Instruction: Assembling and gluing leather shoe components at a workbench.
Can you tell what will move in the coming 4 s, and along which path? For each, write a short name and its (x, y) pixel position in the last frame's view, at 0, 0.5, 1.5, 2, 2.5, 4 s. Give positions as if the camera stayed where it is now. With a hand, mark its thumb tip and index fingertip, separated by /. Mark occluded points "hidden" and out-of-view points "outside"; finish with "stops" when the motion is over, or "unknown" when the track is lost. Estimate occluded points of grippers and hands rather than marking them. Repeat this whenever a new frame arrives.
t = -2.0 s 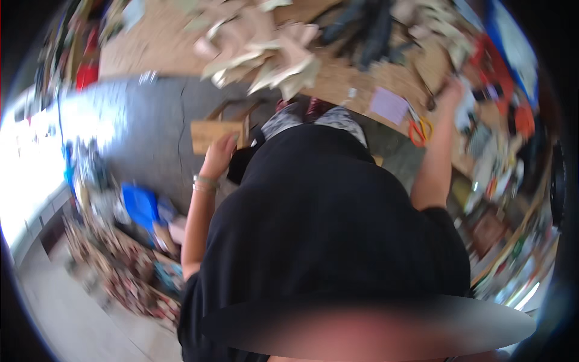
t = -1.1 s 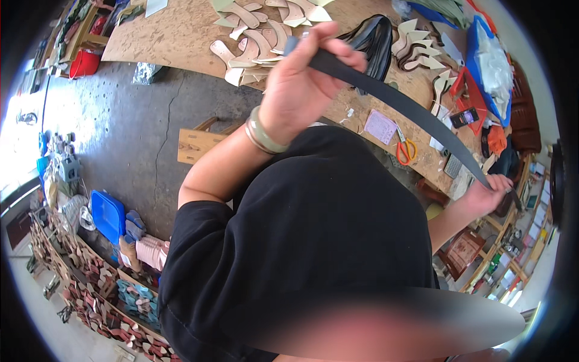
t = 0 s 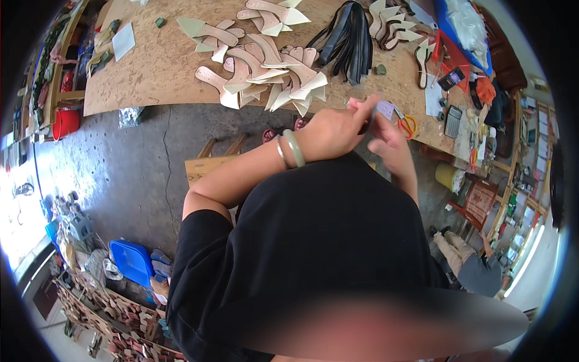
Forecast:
dark leather strap: (366, 125) (388, 143) (369, 237) (359, 226) (371, 223) (444, 104)
pair of pointed beige insoles: hidden hidden (262, 21) (267, 29) (275, 6) (397, 80)
left hand: (361, 132)/(371, 91) (321, 53)/(326, 40) (257, 1)/(246, 11) (259, 4)/(249, 7) outside (391, 91)/(388, 88)
right hand: (374, 131)/(362, 114) (436, 146)/(430, 134) (384, 251)/(381, 251) (389, 242)/(386, 241) (391, 237)/(388, 237) (444, 108)/(445, 103)

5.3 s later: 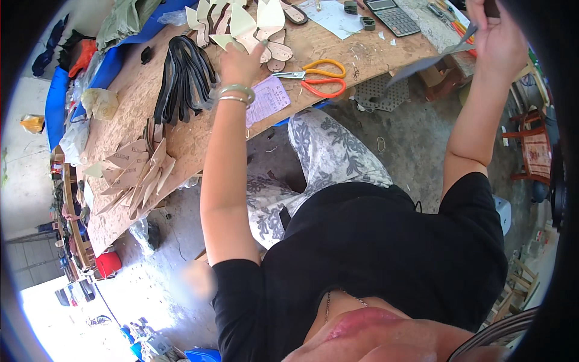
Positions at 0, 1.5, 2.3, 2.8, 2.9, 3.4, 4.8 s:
dark leather strap: (430, 62) (324, 87) (348, 29) (342, 28) stops
pointed beige insole: (244, 27) (251, 37) (244, 41) (238, 30) (241, 32) (249, 25) (251, 11)
pointed beige insole: (224, 42) (241, 38) (227, 49) (223, 45) (228, 47) (236, 45) (236, 40)
left hand: (264, 45)/(231, 46) (235, 23)/(231, 33) (225, 51)/(215, 54) (230, 48)/(228, 49) (231, 47)/(228, 48) (233, 43)/(229, 46) (234, 42)/(229, 44)

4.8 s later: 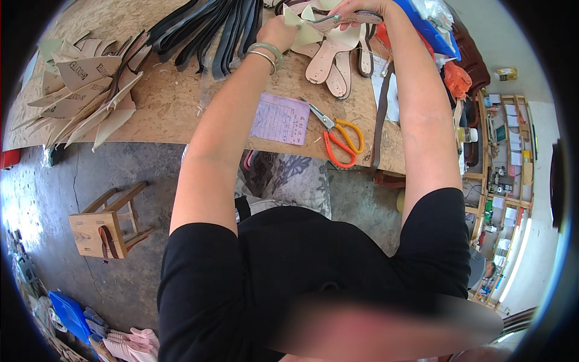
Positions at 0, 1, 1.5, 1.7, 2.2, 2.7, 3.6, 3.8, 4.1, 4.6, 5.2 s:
pair of pointed beige insoles: (331, 59) (316, 6) (341, 5) (340, 4) outside outside outside outside outside outside (173, 110)
pointed beige insole: (337, 18) (401, 39) (391, 39) (387, 45) (426, 56) (368, 85) (372, 95) stops
pointed beige insole: (304, 31) (332, 69) (332, 69) (332, 69) (332, 69) (332, 69) (298, 58) (294, 56) (294, 58) (293, 49) (301, 49)
left hand: (296, 28)/(288, 24) (315, 27)/outside (322, 22)/(325, 1) (326, 17)/outside (344, 19)/outside outside (344, 1)/outside outside outside outside (165, 104)/(195, 104)
right hand: (341, 17)/(334, 20) (415, 49)/(401, 29) (381, 67)/(385, 47) (376, 64)/(380, 45) (356, 114)/(389, 94) (346, 98)/(354, 92) (286, 33)/(292, 30) (288, 30)/(290, 29) (288, 30)/(289, 30) (293, 34)/(293, 27) (298, 38)/(299, 29)

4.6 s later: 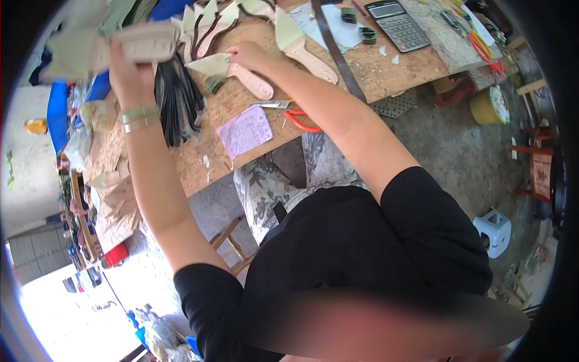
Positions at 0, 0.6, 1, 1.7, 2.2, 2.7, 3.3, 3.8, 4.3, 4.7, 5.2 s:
pair of pointed beige insoles: (113, 47) (186, 172) (195, 119) (202, 83) (203, 82) (194, 83) (196, 85) (252, 63) (257, 70) (256, 64) (248, 74)
pointed beige insole: (235, 71) (246, 63) (248, 63) (243, 56) (248, 58) (257, 49) (259, 66) (259, 63) stops
left hand: (119, 38)/(131, 27) (177, 173)/(199, 158) (189, 118)/(205, 104) (196, 81)/(210, 74) (197, 81)/(208, 75) (190, 82)/(201, 74) (192, 87)/(202, 81) (264, 87)/(263, 86) (261, 94)/(264, 90) (254, 97)/(257, 83) (268, 101)/(244, 88)
right hand: (228, 61)/(225, 55) (239, 56)/(236, 50) (243, 54)/(240, 48) (237, 49)/(233, 44) (243, 35)/(248, 32) (251, 37)/(248, 31) (239, 52)/(235, 33) (283, 123)/(279, 88) (298, 122)/(287, 91) (301, 115)/(291, 85) (290, 112)/(295, 66)

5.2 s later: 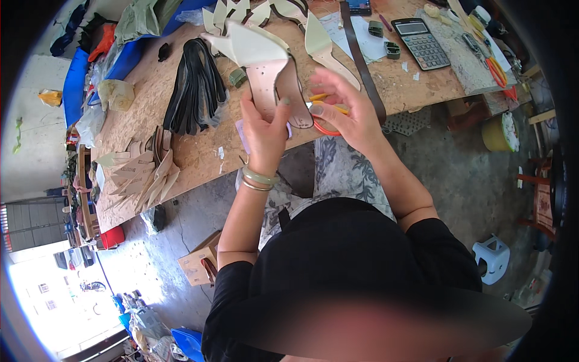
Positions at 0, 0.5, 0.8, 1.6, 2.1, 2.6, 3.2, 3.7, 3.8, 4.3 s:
pair of pointed beige insoles: (270, 72) (310, 73) (314, 78) (319, 96) (317, 99) (322, 86) (323, 136) (325, 135) stops
left hand: (287, 102)/(264, 86) (326, 135)/(319, 99) (301, 103)/(277, 65) (309, 83)/(310, 73) (306, 79)/(308, 78) (305, 73)/(314, 63) (307, 96)/(315, 109) (313, 89)/(323, 102) (314, 87)/(324, 102) (311, 85)/(322, 99)
right hand: (308, 115)/(318, 70) (305, 107)/(317, 68) (325, 122)/(324, 87) (334, 137)/(322, 107) (335, 135)/(323, 106) (335, 131)/(342, 87) (330, 100)/(329, 95) (342, 159)/(338, 154) (345, 163)/(338, 157) (341, 169)/(340, 166)

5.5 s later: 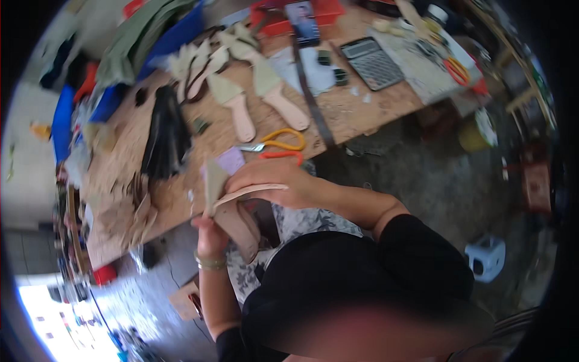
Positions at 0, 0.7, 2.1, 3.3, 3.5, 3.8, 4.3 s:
pair of pointed beige insoles: (231, 206) (243, 145) (185, 171) (159, 176) (165, 170) (169, 171) (172, 170)
clear plastic glue bottle: hidden hidden outside (188, 138) (181, 132) (186, 132) (188, 130)
left hand: (193, 223)/(230, 176) (255, 160)/(245, 142) (195, 184)/(182, 159) (168, 190)/(160, 172) (169, 188)/(165, 170) (172, 186)/(169, 167) (173, 187)/(168, 161)
right hand: (251, 192)/(237, 180) outside outside (213, 127)/(198, 109) (207, 124)/(203, 109) (206, 129)/(202, 117) (198, 118)/(194, 108)

